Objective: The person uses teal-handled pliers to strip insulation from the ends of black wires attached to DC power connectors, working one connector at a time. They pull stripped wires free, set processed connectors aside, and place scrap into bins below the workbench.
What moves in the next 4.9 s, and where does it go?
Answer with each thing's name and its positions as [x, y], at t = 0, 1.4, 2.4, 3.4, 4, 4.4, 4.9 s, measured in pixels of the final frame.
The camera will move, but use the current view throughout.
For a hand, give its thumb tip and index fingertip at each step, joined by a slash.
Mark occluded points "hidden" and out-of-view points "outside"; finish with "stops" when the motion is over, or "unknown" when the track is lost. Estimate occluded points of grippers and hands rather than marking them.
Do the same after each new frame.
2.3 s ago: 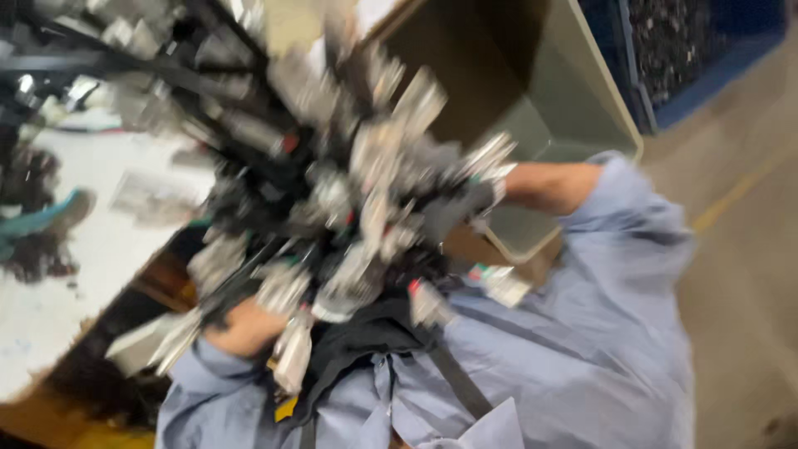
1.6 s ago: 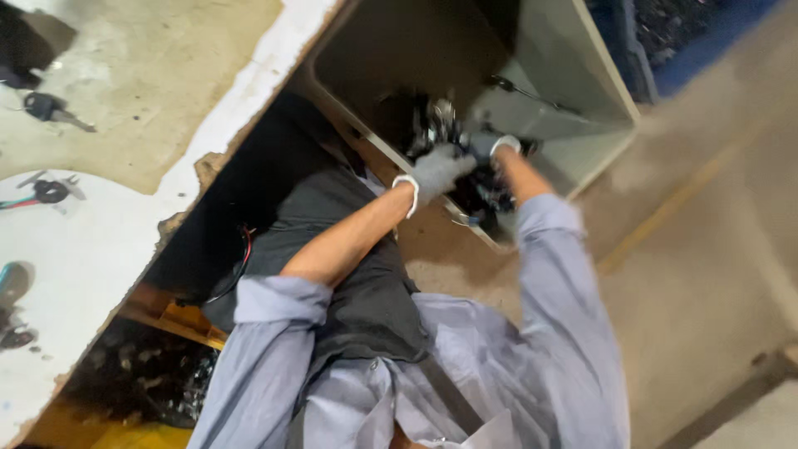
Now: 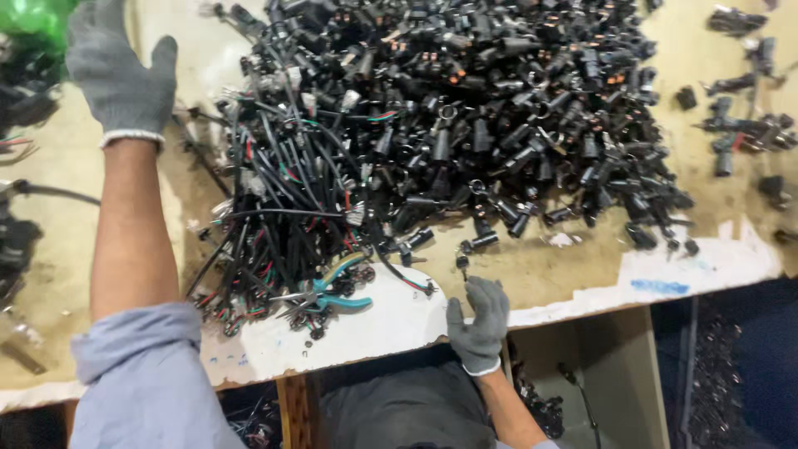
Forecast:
teal-handled pliers: [324, 294] [324, 294] [324, 294] [324, 294] [307, 273] [252, 307] [293, 298]
left hand: [168, 30]/outside [365, 220]/[377, 215] [182, 140]/[102, 119] [318, 251]/[320, 243] [320, 289]/[301, 267] [291, 315]/[285, 309] [293, 298]/[291, 296]
right hand: [453, 296]/[468, 281] [387, 285]/[399, 267] [337, 177]/[346, 162] [385, 201]/[389, 178] [398, 188]/[414, 148] [421, 234]/[424, 204] [485, 251]/[494, 235]

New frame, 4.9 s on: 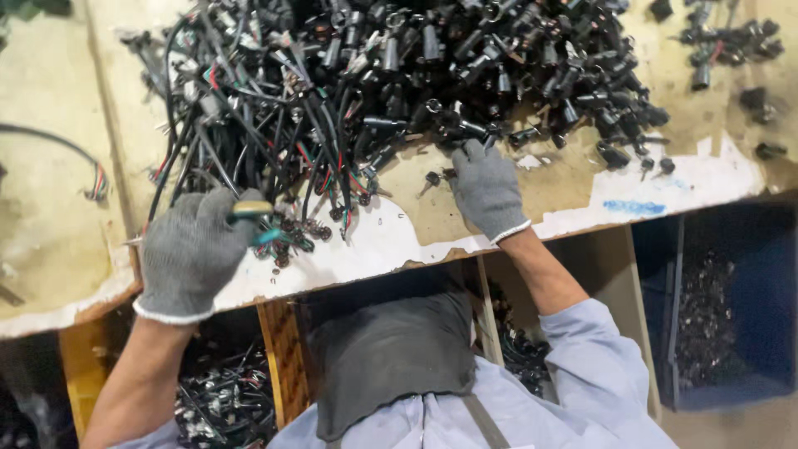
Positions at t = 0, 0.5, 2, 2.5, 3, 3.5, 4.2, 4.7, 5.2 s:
teal-handled pliers: [253, 222] [332, 212] [285, 264] [222, 315] [379, 426] [354, 237] [345, 243] [341, 262] [322, 353]
black barrel connector: [451, 170] [457, 172] [396, 266] [389, 283] hidden hidden hidden hidden hidden
black cable with red and green wires: hidden hidden [317, 206] [358, 212] [342, 264] hidden hidden hidden hidden
black barrel connector: hidden hidden hidden hidden hidden hidden [461, 175] [398, 277] hidden
black cable with red and green wires: hidden hidden hidden hidden hidden hidden [337, 169] [355, 201] [329, 246]
left hand: [250, 218]/[247, 215] [338, 210]/[333, 201] [330, 268]/[325, 250] [324, 300]/[313, 291] [403, 416]/[411, 409] [382, 250]/[359, 228] [364, 245]/[352, 235] [381, 267]/[376, 244] [399, 372]/[397, 365]
right hand: [451, 180]/[459, 162] [458, 185]/[470, 168] [376, 280]/[384, 257] [366, 309]/[375, 278] [395, 336]/[392, 320] [407, 279]/[401, 261] [457, 189]/[456, 166] [389, 312]/[382, 262] [381, 323]/[376, 307]

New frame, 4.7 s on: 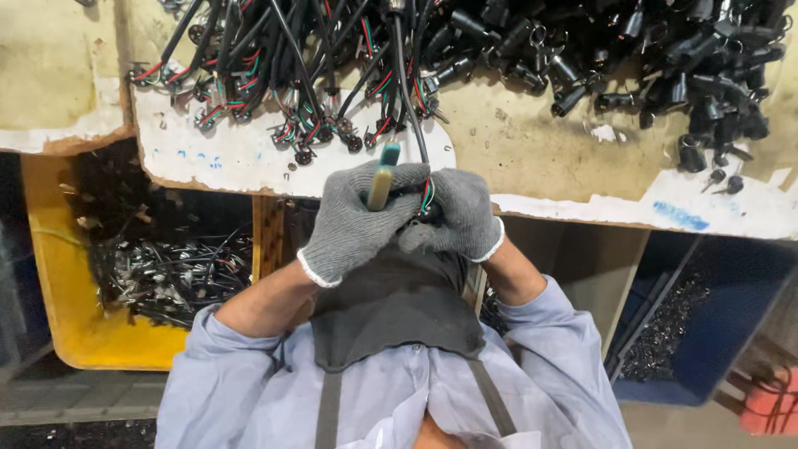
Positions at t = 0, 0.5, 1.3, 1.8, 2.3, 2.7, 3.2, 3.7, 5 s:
teal-handled pliers: [383, 178] [329, 271] [379, 155] [354, 174] [277, 256] [401, 161] [350, 150] [375, 142] [305, 129]
black cable with red and green wires: [410, 110] [360, 152] hidden hidden hidden hidden hidden hidden hidden
black barrel connector: hidden hidden [519, 89] [429, 209] [396, 249] hidden hidden hidden hidden
black cable with red and green wires: hidden hidden [410, 76] [431, 115] [405, 160] [288, 191] hidden hidden hidden
black barrel connector: hidden hidden hidden hidden hidden hidden hidden [519, 149] [394, 263]
black cable with red and green wires: hidden hidden hidden hidden hidden hidden hidden [478, 57] [359, 182]
left hand: [419, 198]/[421, 170] [403, 312]/[404, 305] [373, 163]/[382, 154] [393, 203]/[400, 176] [377, 292]/[395, 268] [416, 190]/[427, 164] [371, 164]/[370, 151] [391, 159]/[378, 135] [348, 144]/[344, 157]
right hand: [407, 246]/[414, 191] [388, 253]/[388, 235] [508, 97]/[523, 76] [411, 208]/[422, 192] [390, 247]/[390, 234] [391, 299]/[390, 250] [459, 69]/[458, 53] [485, 143]/[508, 129] [406, 265]/[400, 253]

